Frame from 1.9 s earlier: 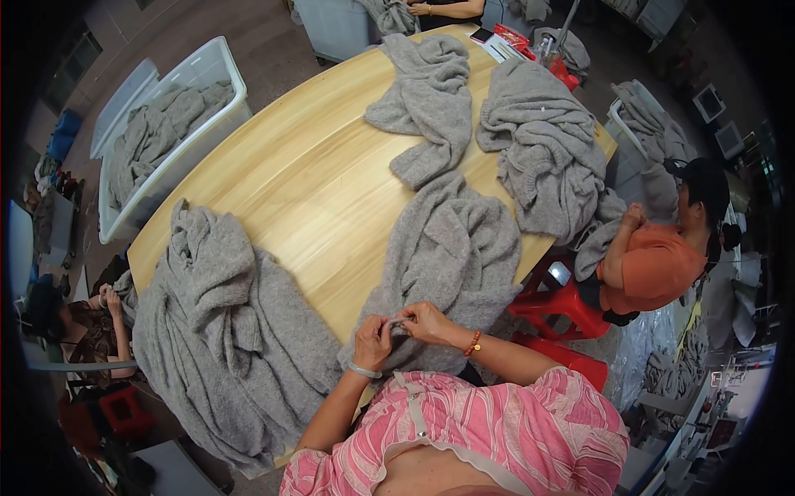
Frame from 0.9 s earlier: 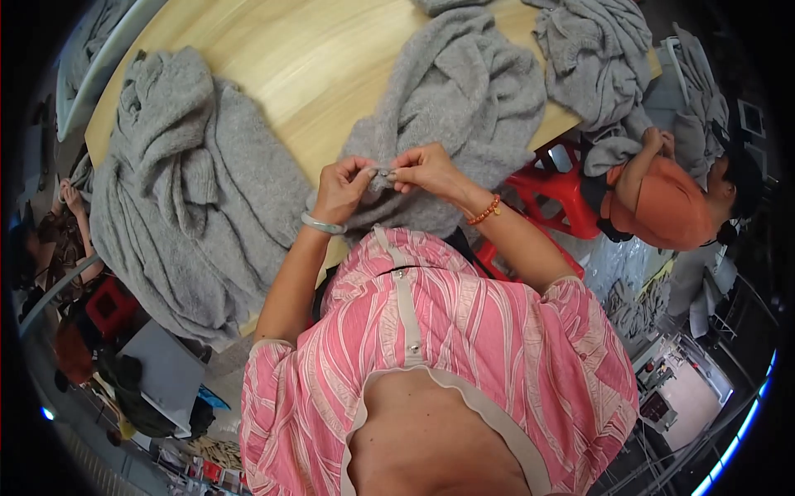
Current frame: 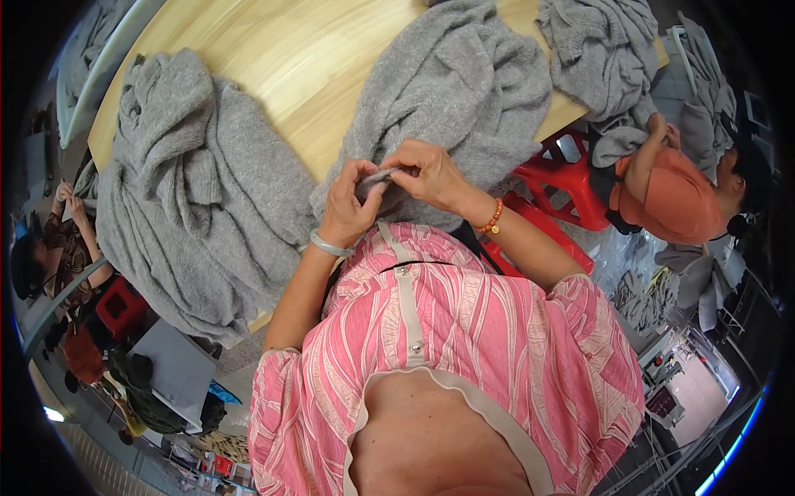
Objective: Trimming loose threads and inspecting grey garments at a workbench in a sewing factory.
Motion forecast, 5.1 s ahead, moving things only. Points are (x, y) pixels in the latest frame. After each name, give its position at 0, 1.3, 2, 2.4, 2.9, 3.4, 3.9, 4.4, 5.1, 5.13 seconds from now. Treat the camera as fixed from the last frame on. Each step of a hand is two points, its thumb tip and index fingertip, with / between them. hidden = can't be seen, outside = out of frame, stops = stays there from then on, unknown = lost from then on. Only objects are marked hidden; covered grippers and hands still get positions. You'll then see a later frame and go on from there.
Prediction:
grey knit cardigan: (445, 102) (444, 99) (440, 100) (454, 96) (457, 94) (466, 95) (458, 89) (463, 78) stops
left hand: (377, 178)/(373, 171) (385, 178)/(383, 174) (375, 185)/(372, 178) (364, 143)/(365, 136) (356, 140)/(350, 137) (377, 148)/(381, 152) (404, 138)/(408, 141) (410, 145)/(403, 141) (420, 142)/(413, 139) (420, 142)/(412, 139)
right hand: (394, 173)/(388, 163) (401, 170)/(399, 166) (393, 181)/(394, 176) (381, 190)/(379, 183) (372, 178)/(367, 170) (390, 162)/(384, 154) (416, 147)/(406, 138) (419, 144)/(414, 137) (436, 136)/(429, 136) (436, 136)/(429, 137)

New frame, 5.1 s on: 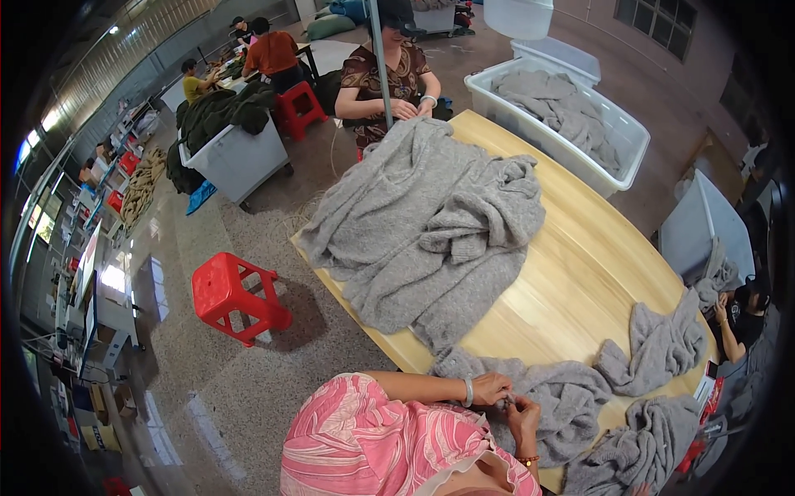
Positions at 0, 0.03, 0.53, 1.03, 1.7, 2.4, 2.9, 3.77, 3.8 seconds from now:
grey knit cardigan: (554, 403) (554, 403) (550, 406) (545, 418) (554, 404) (554, 410) stops
left hand: (504, 395)/(504, 390) (504, 395)/(503, 390) (486, 391)/(487, 388) (486, 389)/(484, 386) (498, 395)/(496, 394) (489, 391)/(490, 389) (488, 382)/(486, 383) (487, 389)/(488, 389) (488, 390)/(489, 389)
right hand: (511, 403)/(508, 400) (510, 403)/(507, 400) (497, 399)/(496, 391) (484, 400)/(486, 396) (499, 401)/(504, 399) (488, 402)/(492, 402) stops

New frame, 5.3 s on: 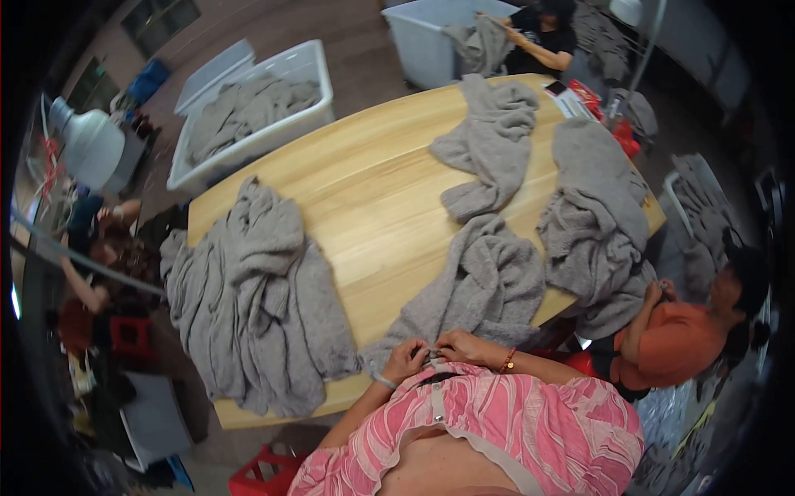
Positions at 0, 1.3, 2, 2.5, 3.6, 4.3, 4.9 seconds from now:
grey knit cardigan: (477, 290) (470, 283) (465, 289) (467, 286) (461, 285) (470, 282) (468, 284)
left hand: (424, 351)/(424, 347) (408, 334)/(405, 333) (421, 332)/(418, 330) (426, 328)/(420, 329) (411, 329)/(411, 327) (417, 337)/(414, 335) (419, 337)/(416, 334)
right hand: (441, 356)/(438, 353) (426, 327)/(427, 336) (427, 327)/(427, 330) (434, 320)/(430, 318) (421, 323)/(423, 326) (425, 329)/(424, 330) (428, 331)/(429, 330)

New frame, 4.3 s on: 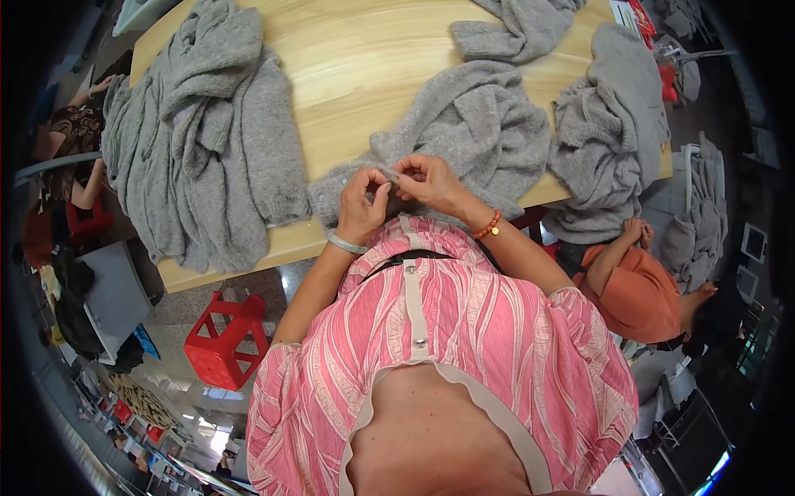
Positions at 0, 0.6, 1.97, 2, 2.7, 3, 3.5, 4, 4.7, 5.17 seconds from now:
left hand: (385, 184)/(382, 180) (388, 185)/(385, 181) (404, 189)/(399, 185) (403, 189)/(399, 185) (373, 171)/(376, 170) (365, 176)/(369, 173) (368, 164)/(367, 165) (361, 167)/(366, 166) (367, 174)/(371, 170) (362, 172)/(361, 170)
right hand: (397, 177)/(396, 177) (400, 180)/(401, 177) (414, 180)/(418, 179) (413, 180)/(417, 179) (398, 167)/(401, 159) (380, 180)/(384, 176) (379, 169)/(384, 169) (376, 173)/(382, 170) (382, 179)/(379, 169) (376, 177)/(377, 175)

